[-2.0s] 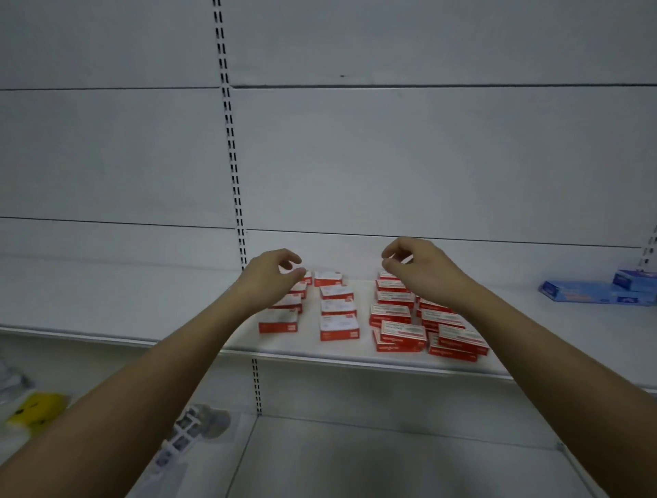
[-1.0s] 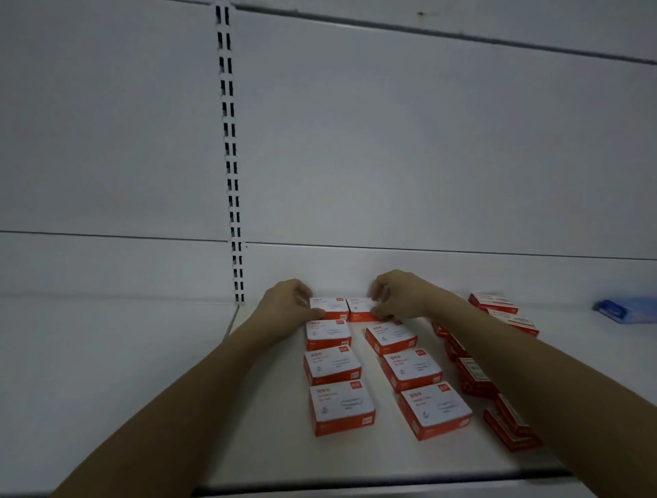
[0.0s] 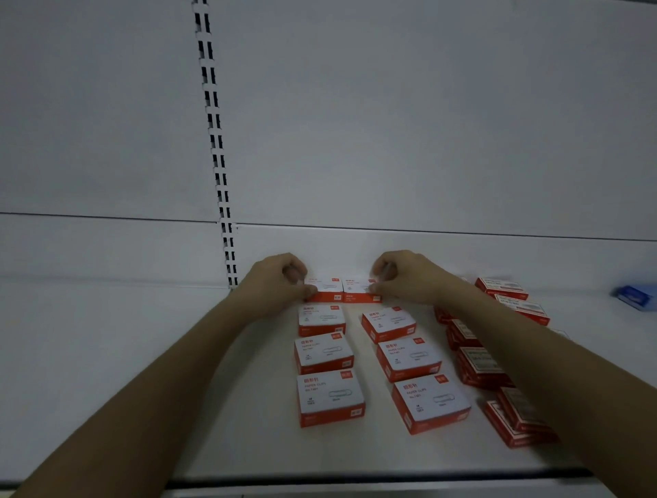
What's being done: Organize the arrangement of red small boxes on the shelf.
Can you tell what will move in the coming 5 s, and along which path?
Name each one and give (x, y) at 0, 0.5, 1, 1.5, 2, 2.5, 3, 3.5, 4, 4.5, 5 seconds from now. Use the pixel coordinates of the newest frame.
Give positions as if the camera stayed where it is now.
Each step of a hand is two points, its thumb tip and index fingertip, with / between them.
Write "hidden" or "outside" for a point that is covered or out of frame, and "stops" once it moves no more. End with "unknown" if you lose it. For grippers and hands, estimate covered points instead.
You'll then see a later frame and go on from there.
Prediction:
red and white paper clip box: (321, 317) (325, 318) (327, 307) (329, 306) stops
red and white paper clip box: (388, 322) (386, 322) (364, 307) stops
red and white paper clip box: (323, 351) (323, 351) (323, 351) (323, 351) (323, 352) (330, 336) (333, 326) stops
red and white paper clip box: (409, 356) (409, 356) (409, 356) (409, 356) (409, 356) (390, 336) (374, 327) stops
red and white paper clip box: (331, 396) (331, 396) (331, 396) (331, 396) (331, 396) (331, 396) (331, 396) (331, 396) (342, 359) (329, 351) (329, 351)
red and white paper clip box: (430, 401) (430, 401) (430, 401) (430, 401) (430, 401) (430, 401) (430, 401) (430, 401) (388, 362) (386, 351) (386, 351)
left hand: (317, 287)/(308, 274) (325, 318)/(326, 305) (326, 307)/(326, 295) (327, 304)/(328, 294) (337, 341)/(337, 325) (337, 338)/(345, 321) (337, 329)/(341, 313) (355, 374)/(354, 349) (340, 367)/(346, 347) (328, 281)/(327, 271) (301, 256)/(335, 283)
right hand: (369, 287)/(373, 274) (397, 323)/(380, 308) (369, 311)/(362, 296) (369, 309)/(363, 294) (399, 320)/(390, 308) (393, 339)/(379, 319) (375, 334)/(363, 314) (389, 348)/(383, 324) (385, 372)/(389, 345) (383, 279)/(392, 265) (389, 264)/(370, 291)

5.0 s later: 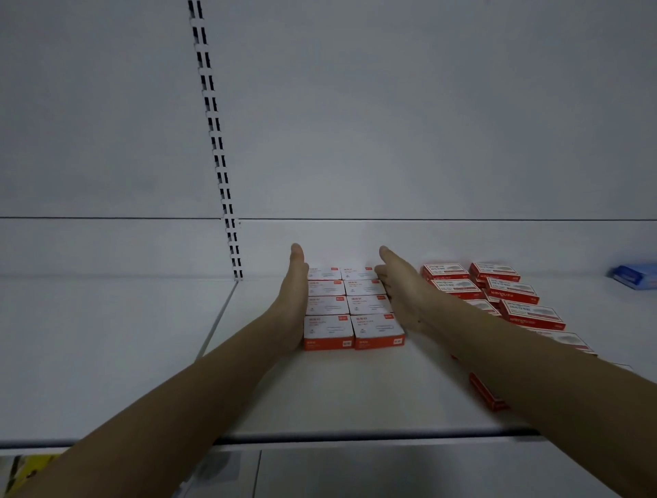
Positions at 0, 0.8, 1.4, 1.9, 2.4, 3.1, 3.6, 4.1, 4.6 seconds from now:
stack of two red staple boxes: (445, 271) (445, 271) (445, 271) (458, 270) (455, 268) (462, 268) (467, 267) (489, 264) (489, 264)
stack of two red staple boxes: (494, 271) (494, 271) (494, 271) (494, 271) (484, 270) (491, 269) (494, 268) (509, 264) (509, 264)
stack of two red staple boxes: (457, 287) (457, 287) (457, 287) (457, 287) (457, 287) (457, 287) (457, 287) (534, 277) (520, 278)
left hand: (298, 244)/(331, 269) (305, 249)/(328, 271) (433, 249)/(427, 252) (447, 268)/(433, 267) (437, 269)/(432, 271) (434, 263)/(433, 275) (438, 263)/(429, 267) (457, 293)/(455, 277) (452, 298)/(455, 277)
right hand: (381, 250)/(365, 277) (379, 256)/(371, 273) (526, 241)/(518, 248) (521, 247)/(522, 261) (502, 262)/(499, 276) (508, 263)/(498, 273) (509, 263)/(509, 273) (523, 296)/(511, 285) (515, 303)/(499, 280)

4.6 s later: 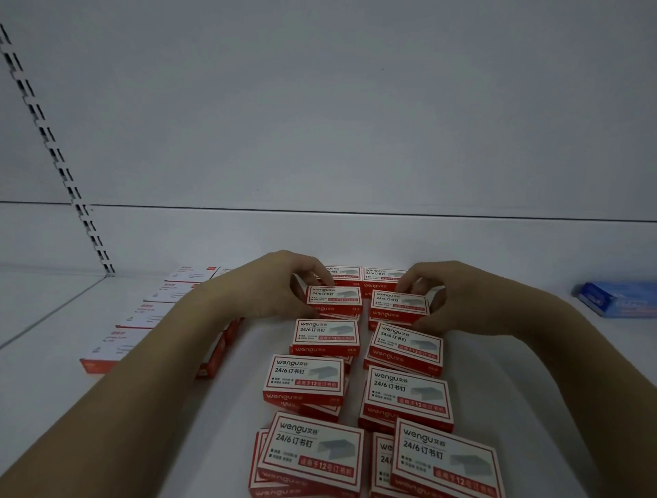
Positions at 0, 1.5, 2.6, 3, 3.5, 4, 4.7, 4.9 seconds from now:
stack of two red staple boxes: (398, 306) (391, 298) (387, 293) stops
stack of two red staple boxes: (325, 336) (325, 336) (332, 336) (332, 335) (338, 325) (338, 322) (338, 315) (335, 316)
stack of two red staple boxes: (406, 347) (406, 347) (404, 346) (401, 347) (401, 333) (396, 329) (395, 318) (394, 322)
left hand: (324, 314)/(336, 286) (332, 307)/(321, 288) (326, 344)/(337, 312) (323, 358)/(346, 315) (332, 326)/(334, 287) (323, 336)/(306, 303) (326, 337)/(307, 301) (335, 261)/(319, 274)
right hand: (406, 325)/(395, 293) (398, 309)/(413, 278) (395, 345)/(383, 313) (404, 361)/(378, 323) (402, 329)/(393, 295) (406, 350)/(416, 321) (403, 336)/(420, 315) (409, 267)/(422, 277)

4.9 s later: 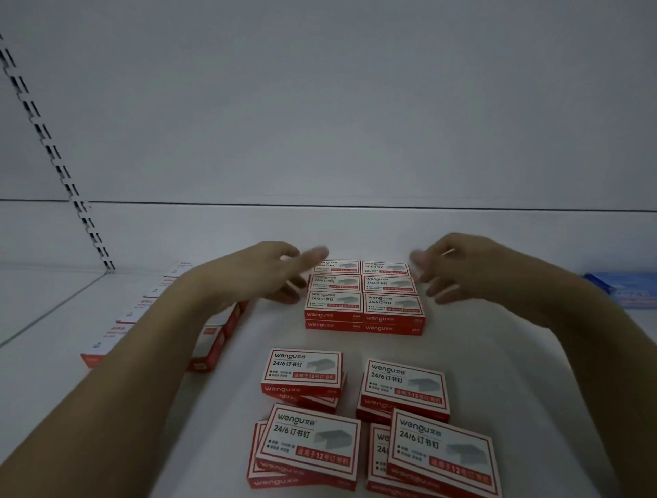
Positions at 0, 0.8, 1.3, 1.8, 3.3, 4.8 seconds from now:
stack of two red staple boxes: (303, 375) (303, 375) (309, 369) (331, 360) (326, 338) (332, 325)
stack of two red staple boxes: (403, 389) (403, 389) (403, 385) (408, 369) (393, 340) (397, 328)
stack of two red staple boxes: (306, 446) (306, 446) (306, 446) (306, 446) (306, 446) (333, 360)
stack of two red staple boxes: (436, 454) (436, 454) (436, 454) (436, 454) (436, 454) (412, 365)
left hand: (331, 254)/(316, 268) (283, 362)/(291, 333) (301, 388)/(315, 344) (325, 380)/(337, 334) (312, 339)/(311, 307) (323, 381)/(313, 347)
right hand: (406, 260)/(420, 270) (432, 356)/(412, 338) (454, 404)/(409, 372) (442, 389)/(416, 354) (418, 337)/(399, 307) (412, 393)/(417, 355)

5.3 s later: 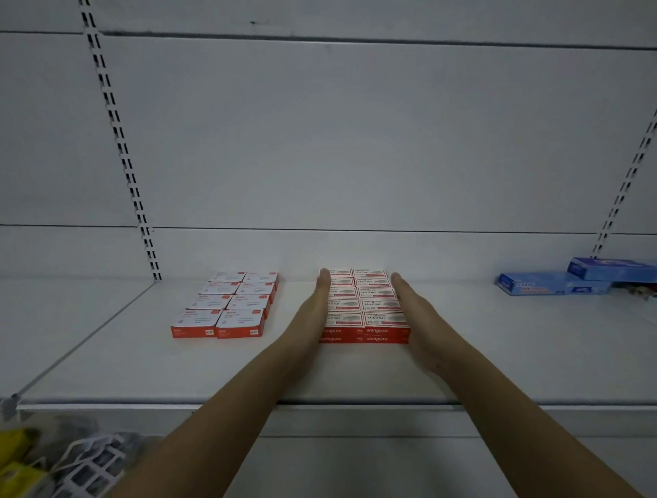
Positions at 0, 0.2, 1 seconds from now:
left hand: (330, 272)/(355, 285) (317, 268)/(338, 282) (321, 249)/(341, 276)
right hand: (393, 279)/(369, 294) (404, 272)/(383, 283) (383, 257)/(371, 276)

